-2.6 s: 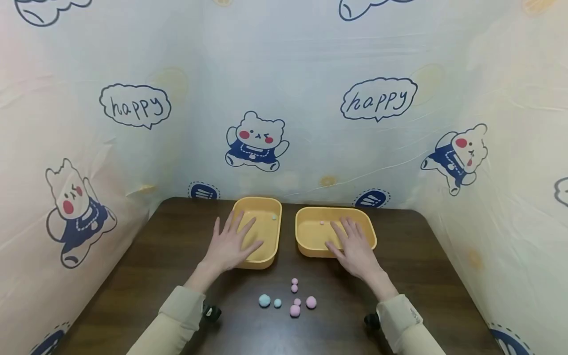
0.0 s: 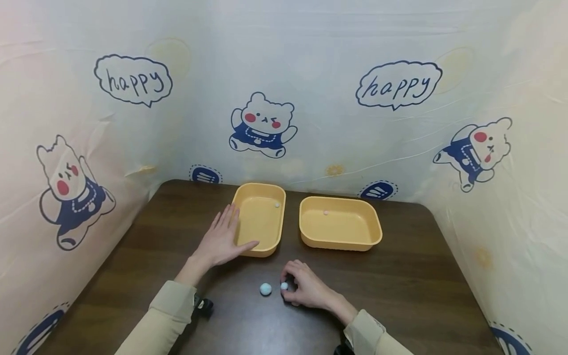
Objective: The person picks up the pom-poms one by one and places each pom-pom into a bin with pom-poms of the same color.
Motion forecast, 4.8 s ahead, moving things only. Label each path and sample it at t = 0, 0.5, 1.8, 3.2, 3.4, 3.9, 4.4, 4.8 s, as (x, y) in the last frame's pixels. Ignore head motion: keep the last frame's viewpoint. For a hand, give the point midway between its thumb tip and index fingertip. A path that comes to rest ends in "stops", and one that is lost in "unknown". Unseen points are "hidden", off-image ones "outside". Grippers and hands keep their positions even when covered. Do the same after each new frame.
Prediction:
small light blue pom-pom: (284, 286) (287, 278) (279, 226) (266, 210) (266, 210) (265, 224) stops
right hand: (274, 289) (275, 282) (268, 229) (255, 213) (255, 212) (259, 221) (257, 249) (256, 270)

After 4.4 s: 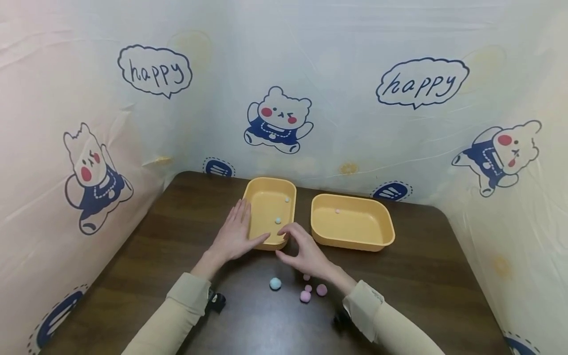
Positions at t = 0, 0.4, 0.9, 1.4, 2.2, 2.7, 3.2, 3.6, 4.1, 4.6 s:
large light blue pom-pom: (275, 283) (275, 283) (275, 283) (275, 283) (277, 272) (280, 256) (283, 236) (283, 223) (277, 210) (275, 202)
right hand: (269, 245) (268, 265) (265, 281) (264, 286) (266, 275) (269, 258) (273, 238) (273, 225) (267, 212) (267, 204)

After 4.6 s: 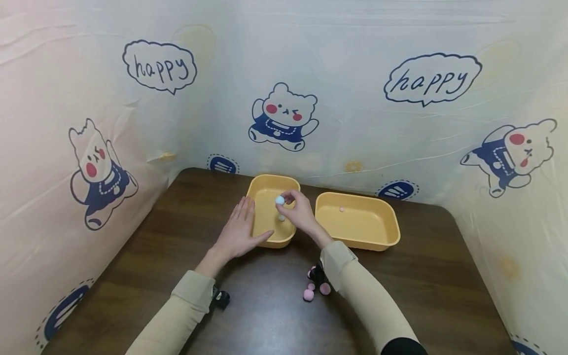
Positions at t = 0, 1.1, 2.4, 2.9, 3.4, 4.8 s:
large light blue pom-pom: (280, 200) (259, 199) stops
right hand: (271, 202) (283, 201) (328, 222) (350, 224) (370, 224) unknown

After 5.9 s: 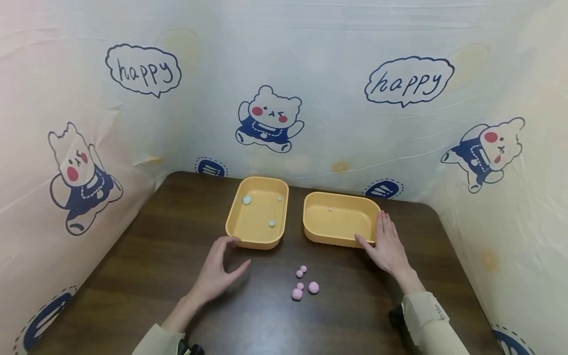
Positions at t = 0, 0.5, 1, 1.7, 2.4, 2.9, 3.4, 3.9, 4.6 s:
large pink pom-pom: (297, 294) (297, 294) (297, 294) (298, 294) (297, 293) (299, 288) (299, 282) (303, 266) (307, 240)
left hand: (235, 253) (257, 271) (281, 284) (293, 291) (293, 294) (294, 290) (295, 284) (298, 268) (303, 242)

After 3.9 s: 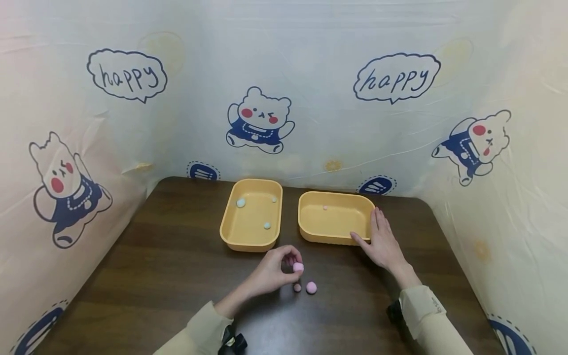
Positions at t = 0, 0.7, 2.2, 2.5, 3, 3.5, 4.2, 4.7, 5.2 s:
large pink pom-pom: (298, 267) (302, 241) (314, 214) (314, 214) hidden hidden hidden hidden hidden
left hand: (293, 269) (298, 242) (310, 213) (309, 212) (305, 216) (297, 225) (284, 258) (279, 275) (284, 279)

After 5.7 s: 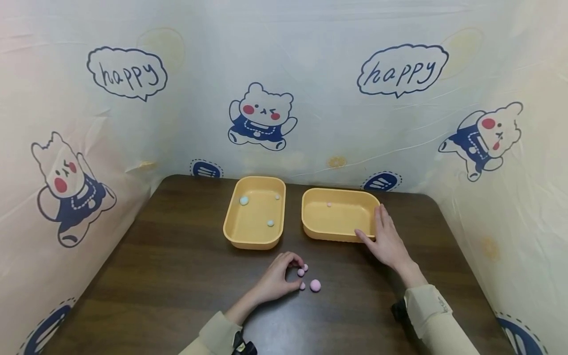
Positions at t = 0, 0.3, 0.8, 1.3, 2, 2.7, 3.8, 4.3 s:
small pink pom-pom: (301, 272) (301, 272) (300, 271) (298, 272) (295, 266) (304, 247) (316, 228) (320, 220)
left hand: (295, 276) (294, 276) (293, 275) (292, 275) (288, 269) (296, 251) (307, 232) (312, 223)

